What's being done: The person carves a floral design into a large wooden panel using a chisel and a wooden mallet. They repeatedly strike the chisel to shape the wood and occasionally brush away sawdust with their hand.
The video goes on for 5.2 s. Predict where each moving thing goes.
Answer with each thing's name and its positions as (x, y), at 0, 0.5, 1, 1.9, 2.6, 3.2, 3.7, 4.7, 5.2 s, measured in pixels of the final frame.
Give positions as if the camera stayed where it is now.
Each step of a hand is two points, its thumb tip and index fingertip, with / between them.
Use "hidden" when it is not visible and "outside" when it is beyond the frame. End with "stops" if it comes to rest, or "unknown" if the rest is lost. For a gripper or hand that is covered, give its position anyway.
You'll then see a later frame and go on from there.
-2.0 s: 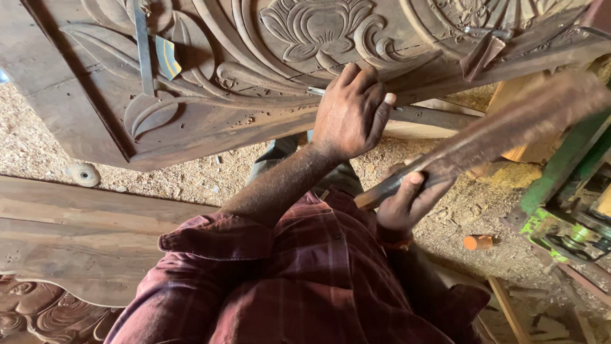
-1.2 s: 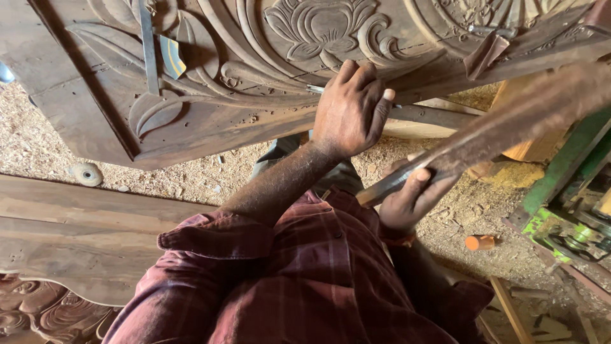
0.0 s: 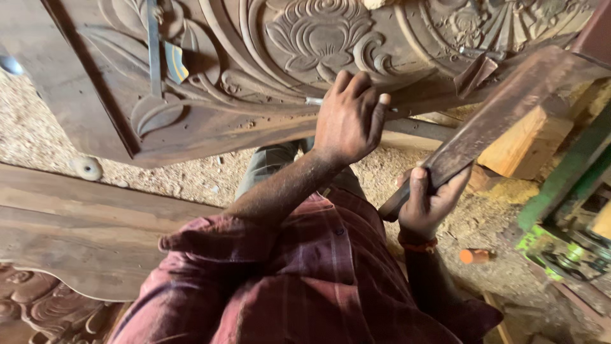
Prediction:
long dark wooden mallet stick: (477, 132) (487, 140) (445, 131) (456, 132) (476, 150) (411, 132) (459, 152) (448, 147) (458, 146)
left hand: (385, 97)/(374, 102) (395, 92)/(381, 98) (400, 99)/(386, 102) (394, 95)/(383, 95) (397, 95)/(384, 97) (396, 98)/(383, 105) (395, 96)/(381, 103) (396, 123)/(384, 111) (393, 93)/(377, 101)
right hand: (418, 168)/(469, 148) (413, 183)/(457, 163) (393, 176)/(409, 158) (401, 166)/(413, 157) (415, 180)/(453, 169) (376, 176)/(409, 147) (404, 177)/(421, 164) (401, 175)/(441, 156) (408, 180)/(450, 160)

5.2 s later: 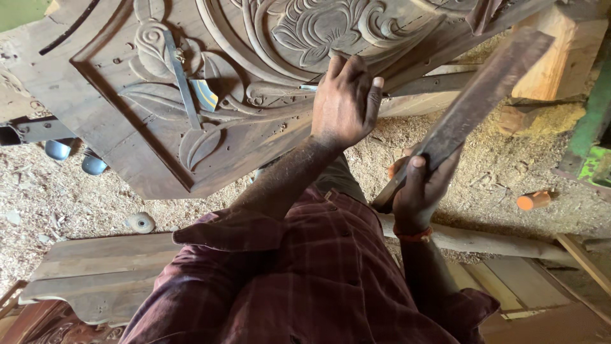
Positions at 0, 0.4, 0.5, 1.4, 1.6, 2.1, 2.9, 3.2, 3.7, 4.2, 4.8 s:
thin metal chisel: (345, 92) (346, 94) (346, 92) (369, 99) (355, 92) (353, 88) (345, 86) (283, 83) (128, 128) (141, 122) (151, 126)
long dark wooden mallet stick: (463, 117) (400, 112) (454, 114) (459, 118) (476, 117) (458, 124) (465, 117) (450, 134) (301, 139) (146, 121) (99, 120)
left hand: (378, 80)/(367, 90) (376, 85)/(371, 89) (378, 84)/(372, 93) (407, 101)/(390, 107) (393, 88)/(383, 90) (387, 81)/(375, 90) (371, 72)/(366, 77) (281, 60)/(273, 45) (145, 132)/(141, 128) (159, 130)/(149, 130) (168, 134)/(156, 135)
right hand: (417, 162)/(460, 133) (378, 164)/(414, 131) (402, 162)/(451, 142) (411, 156)/(459, 128) (431, 153)/(480, 128) (420, 149)/(417, 147) (426, 152)/(458, 131) (421, 158)/(449, 128) (291, 183)/(298, 157) (197, 172)/(182, 136) (142, 126)/(76, 98)

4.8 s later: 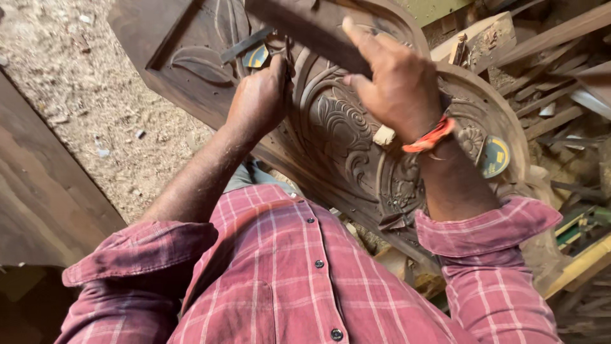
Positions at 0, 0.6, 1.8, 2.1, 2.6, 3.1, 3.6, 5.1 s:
thin metal chisel: (287, 65) (290, 64) (288, 74) (288, 72) (285, 70) (286, 71) (283, 80) (329, 103)
long dark wooden mallet stick: (329, 43) (333, 26) (318, 46) (306, 44) (328, 29) (324, 20) (310, 39) (415, 143)
left hand: (290, 82)/(281, 72) (290, 83)/(287, 76) (286, 85)/(281, 78) (285, 86)/(281, 77) (286, 86)/(279, 76) (288, 88)/(279, 80) (283, 92)/(276, 85) (332, 109)/(339, 102)
right hand: (348, 79)/(353, 24) (344, 59)/(341, 5) (347, 82)/(337, 30) (350, 72)/(323, 23) (336, 67)/(329, 3) (333, 55)/outside (339, 79)/(324, 18) (408, 169)/(407, 160)

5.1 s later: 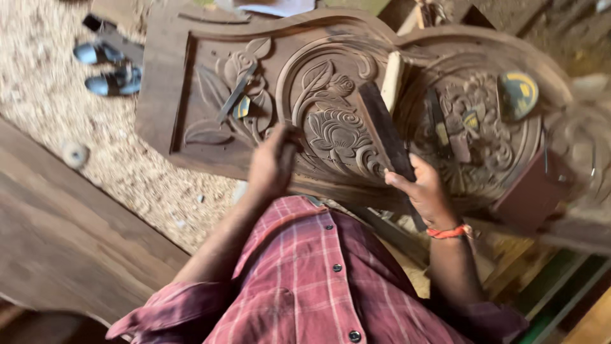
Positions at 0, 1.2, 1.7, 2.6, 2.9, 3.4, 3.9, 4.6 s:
thin metal chisel: (288, 140) (357, 160) (359, 159) (356, 160) (362, 164) (366, 161) (360, 159) (361, 157)
long dark wooden mallet stick: (390, 148) (436, 227) (404, 213) (375, 192) (416, 212) (406, 199) (419, 217) (374, 190)
left hand: (292, 144)/(298, 135) (380, 165)/(370, 168) (380, 166)/(372, 166) (377, 171)/(368, 173) (383, 173)/(369, 177) (381, 167)/(374, 171) stops
right hand: (390, 176)/(389, 166) (403, 238)/(417, 230) (365, 216)/(397, 218) (350, 215)/(387, 209) (376, 222)/(413, 223) (367, 213)/(422, 215) (374, 221)/(416, 227) (360, 215)/(391, 217)

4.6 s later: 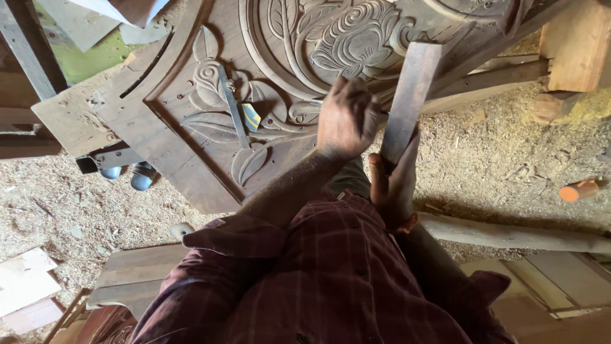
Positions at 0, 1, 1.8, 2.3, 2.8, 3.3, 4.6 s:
thin metal chisel: (349, 107) (348, 108) (345, 108) (331, 105) (333, 139) hidden (315, 195)
long dark wooden mallet stick: (403, 117) (400, 122) (392, 130) (385, 129) (504, 145) (456, 85) (460, 59)
left hand: (376, 99)/(371, 108) (376, 103)/(373, 114) (372, 107)/(366, 119) (362, 119)/(355, 122) (354, 153)/(352, 138) (168, 130)/(172, 137) (334, 185)/(331, 180)
right hand: (398, 156)/(443, 133) (375, 161)/(426, 134) (375, 165)/(412, 148) (374, 165)/(413, 144) (457, 165)/(515, 150) (447, 133)/(479, 87) (464, 101)/(482, 54)

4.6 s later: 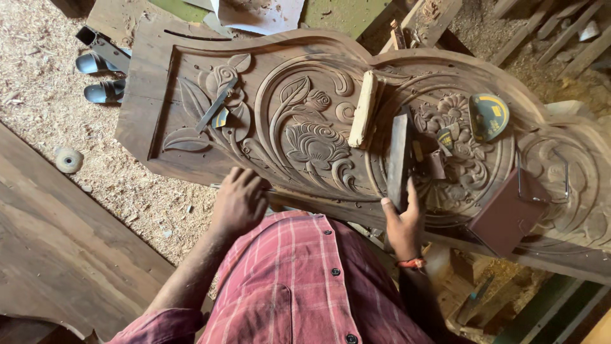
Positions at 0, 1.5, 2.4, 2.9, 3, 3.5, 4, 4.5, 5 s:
thin metal chisel: (241, 190) (251, 159) (262, 166) (268, 165) (266, 164) (272, 171) (275, 170) stops
left hand: (262, 193)/(262, 189) (258, 164)/(257, 157) (270, 174)/(268, 163) (274, 174)/(273, 164) (271, 173)/(269, 161) (279, 180)/(273, 173) (280, 179)/(276, 171) (281, 178)/(279, 170) (281, 180)/(284, 168)

